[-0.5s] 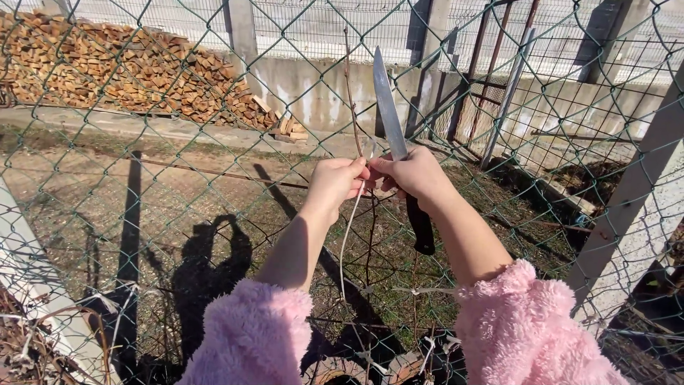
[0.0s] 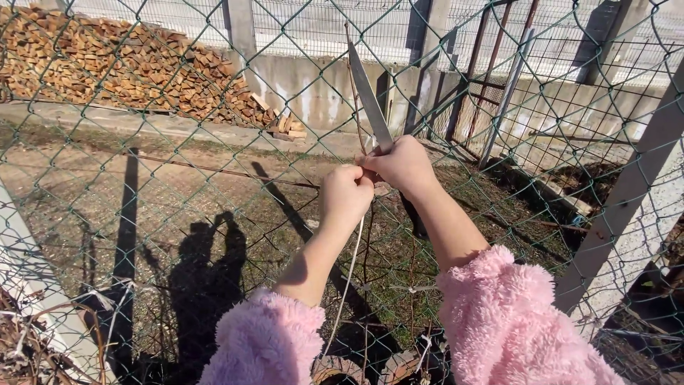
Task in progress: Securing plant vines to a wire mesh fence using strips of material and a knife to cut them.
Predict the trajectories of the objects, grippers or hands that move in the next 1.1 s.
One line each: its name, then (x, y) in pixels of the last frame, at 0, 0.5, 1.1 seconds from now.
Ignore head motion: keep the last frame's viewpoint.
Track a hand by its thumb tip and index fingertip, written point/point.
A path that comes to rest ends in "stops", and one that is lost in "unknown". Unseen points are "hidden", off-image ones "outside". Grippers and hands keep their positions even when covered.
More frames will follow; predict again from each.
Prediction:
white tying strip: (358, 241) (352, 215) (346, 213)
left hand: (363, 182)/(366, 189) (376, 150)/(370, 157) (373, 149)/(373, 163)
right hand: (362, 160)/(370, 166) (370, 165)/(373, 165) (378, 158)/(382, 155)

